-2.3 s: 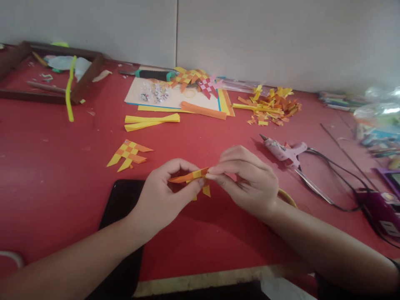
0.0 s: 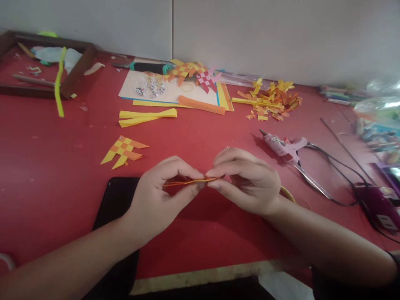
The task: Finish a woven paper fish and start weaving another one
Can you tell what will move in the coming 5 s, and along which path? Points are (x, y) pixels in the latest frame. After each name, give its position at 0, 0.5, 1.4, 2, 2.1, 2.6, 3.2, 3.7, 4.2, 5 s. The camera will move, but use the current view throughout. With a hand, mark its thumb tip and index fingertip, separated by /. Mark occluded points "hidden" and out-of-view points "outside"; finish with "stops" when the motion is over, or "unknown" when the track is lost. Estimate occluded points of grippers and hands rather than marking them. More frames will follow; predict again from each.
orange and yellow woven paper fish: (194, 181) (194, 180) (189, 165) (131, 139) (125, 150) (122, 152) (120, 151) (118, 153) (129, 157) (129, 157)
scissors with yellow and red handles: (284, 193) (284, 193) (284, 193) (284, 193) (284, 193) (311, 248) (265, 188) (270, 181) (291, 186) (294, 182)
left hand: (201, 181)/(201, 183) (201, 181)/(200, 183) (195, 164)/(187, 164) (130, 138)/(118, 132) (123, 147)/(105, 135) (143, 189)/(133, 159) (144, 187)/(142, 158) (144, 187)/(139, 156) (148, 124)/(152, 115) (160, 111)/(159, 104)
right hand: (210, 183)/(207, 179) (210, 182)/(207, 180) (206, 167)/(208, 174) (215, 155)/(217, 177) (212, 157)/(216, 177) (235, 171)/(230, 176) (256, 202)/(257, 187) (269, 197)/(275, 182) (288, 199)/(287, 184) (232, 163)/(226, 162)

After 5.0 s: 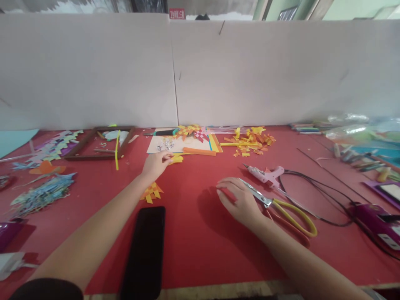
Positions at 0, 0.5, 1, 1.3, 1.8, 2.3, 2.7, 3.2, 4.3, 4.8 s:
yellow paper strip: hidden hidden hidden hidden hidden hidden hidden hidden (176, 149) (203, 210)
yellow paper strip: hidden hidden hidden hidden hidden hidden hidden hidden (170, 147) (200, 206)
yellow paper strip: hidden hidden hidden hidden hidden hidden hidden hidden (163, 156) (192, 223)
right hand: (221, 191)/(218, 190) (220, 192)/(217, 192) (217, 197)/(214, 199) (218, 196)/(214, 199) (218, 196)/(214, 199) (218, 196)/(214, 199) (218, 196)/(214, 199) (218, 196)/(215, 199) (220, 182)/(218, 182) (200, 194)/(206, 193)

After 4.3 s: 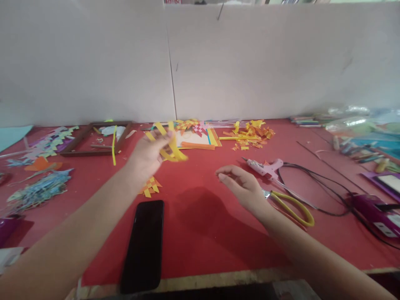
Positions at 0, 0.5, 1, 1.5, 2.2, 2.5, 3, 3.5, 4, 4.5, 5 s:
yellow paper strip: (174, 142) (202, 203) (209, 182) (211, 183) (206, 188) (204, 182) (204, 186) (204, 180) (203, 180) (204, 184) (203, 188)
yellow paper strip: (168, 140) (199, 198) stops
yellow paper strip: (160, 148) (191, 215) stops
left hand: (173, 131)/(172, 132) (203, 181)/(202, 180) (205, 192)/(201, 178) (201, 185)/(198, 185) (203, 189)/(207, 186) (200, 184)/(201, 178) (202, 185)/(201, 181) (198, 181)/(197, 178) (197, 179)/(194, 174) (199, 185)/(199, 177) (203, 190)/(203, 192)
right hand: (219, 175)/(217, 175) (199, 187)/(205, 186) (217, 171)/(222, 173) (220, 175)/(226, 178) (207, 190)/(207, 184) (208, 186)/(208, 177) (208, 180)/(211, 182) (210, 179)/(214, 178) (212, 179)/(215, 178) (213, 182)/(214, 181) (210, 186)/(210, 189)

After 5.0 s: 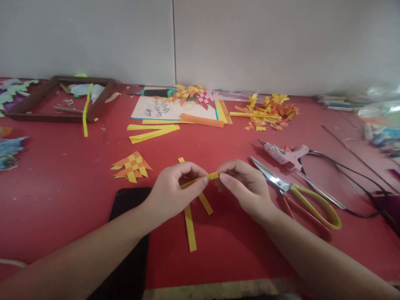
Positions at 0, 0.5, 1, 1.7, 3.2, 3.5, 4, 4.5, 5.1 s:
yellow paper strip: (209, 178) (212, 188) (212, 192) (212, 189) (210, 167) stops
yellow paper strip: (202, 198) (202, 198) (202, 198) (202, 198) (197, 193) (198, 191) (205, 179) stops
left hand: (207, 179)/(207, 181) (214, 192)/(208, 198) (212, 197)/(206, 203) (216, 186)/(209, 182) (213, 182)/(201, 165) (214, 184)/(201, 163) (205, 163)/(196, 157) (201, 163)/(195, 152) (206, 164)/(217, 169)
right hand: (219, 175)/(218, 179) (216, 187)/(218, 192) (216, 193)/(219, 197) (215, 177)/(215, 180) (204, 202)/(211, 179) (211, 191)/(213, 181) (213, 196)/(204, 197) (208, 190)/(213, 190) (207, 182)/(213, 185)

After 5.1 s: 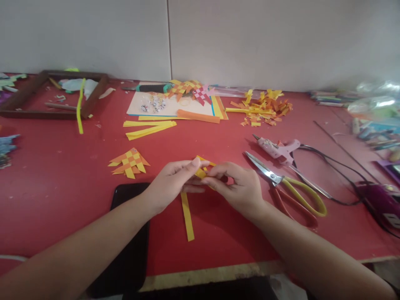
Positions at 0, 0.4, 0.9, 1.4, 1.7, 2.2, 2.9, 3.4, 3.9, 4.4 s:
yellow paper strip: (201, 172) (208, 172) (205, 162) (205, 162) (206, 161) (209, 162) (211, 177) (206, 190) (202, 179) (215, 167)
left hand: (203, 159)/(213, 163) (204, 162)/(210, 159) (199, 157)/(201, 152) (198, 158)/(199, 155) (197, 157)/(196, 155) (199, 160)/(199, 155) (210, 183)/(209, 187) (210, 189)/(206, 194) (206, 167)/(205, 168) (188, 174)/(178, 173)
right hand: (204, 177)/(209, 179) (204, 176)/(209, 167) (214, 165)/(218, 160) (214, 165)/(217, 162) (215, 162)/(220, 161) (220, 161)/(227, 156) (217, 174)/(217, 170) (213, 184)/(214, 186) (205, 171)/(206, 174) (223, 162)/(224, 159)

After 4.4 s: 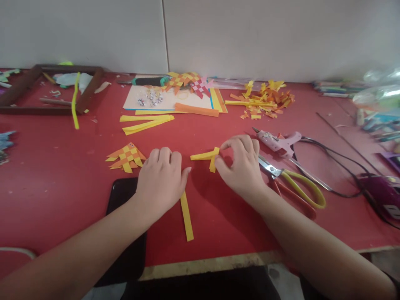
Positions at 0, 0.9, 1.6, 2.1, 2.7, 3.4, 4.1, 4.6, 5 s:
yellow paper strip: (184, 204) (200, 202) (203, 164) (210, 156) (203, 155) (207, 169) (205, 180) (193, 186) (193, 186)
left hand: (186, 168)/(177, 167) (200, 150)/(189, 155) (196, 159)/(198, 158) (200, 159)/(196, 155) (196, 153)/(191, 151) (205, 173)/(201, 175) (206, 182)/(203, 187) (204, 176)/(204, 165) (203, 170)/(200, 166)
right hand: (221, 155)/(223, 152) (201, 195)/(195, 196) (211, 160)/(226, 170) (210, 162)/(217, 155) (217, 150)/(219, 146) (211, 171)/(214, 152) (209, 179)/(212, 181) (211, 117)/(213, 121) (185, 113)/(183, 107)

